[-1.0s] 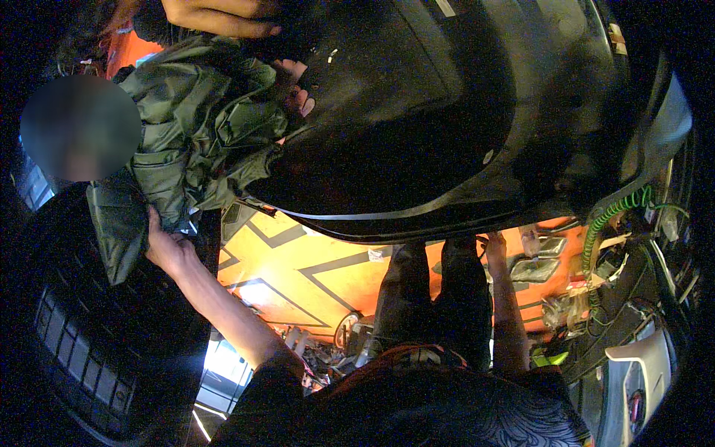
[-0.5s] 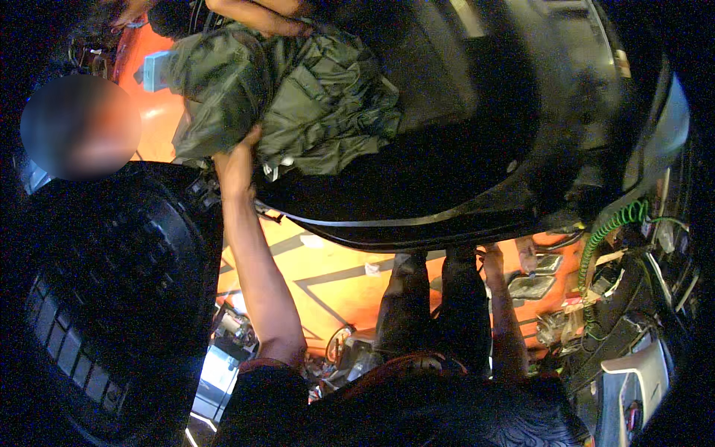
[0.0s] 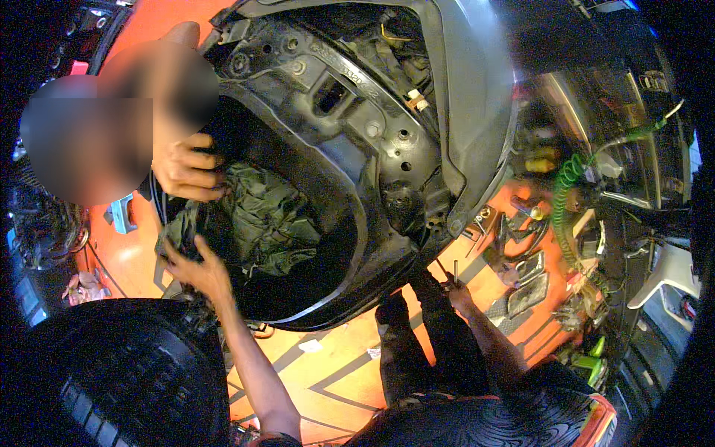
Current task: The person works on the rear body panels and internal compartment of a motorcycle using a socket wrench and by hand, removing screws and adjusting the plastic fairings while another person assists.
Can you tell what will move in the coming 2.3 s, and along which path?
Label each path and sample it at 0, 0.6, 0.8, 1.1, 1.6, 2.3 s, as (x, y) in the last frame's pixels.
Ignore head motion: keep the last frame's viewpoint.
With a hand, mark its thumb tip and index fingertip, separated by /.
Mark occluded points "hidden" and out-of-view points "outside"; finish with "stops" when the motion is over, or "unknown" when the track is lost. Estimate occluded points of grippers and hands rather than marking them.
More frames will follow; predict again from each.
T-handle socket wrench: (450, 276) (445, 265) (450, 261) (455, 261) (445, 268) (427, 283)
left hand: (197, 239)/(161, 248) (216, 244)/(191, 242) (240, 277)/(225, 271) (265, 283)/(263, 279) (276, 295)/(276, 297) (277, 292)/(274, 294)
right hand: (444, 283)/(439, 275) (449, 276)/(445, 270) (454, 271)/(451, 267) (459, 272)/(456, 264) (442, 268)/(441, 270) (436, 287)/(439, 278)

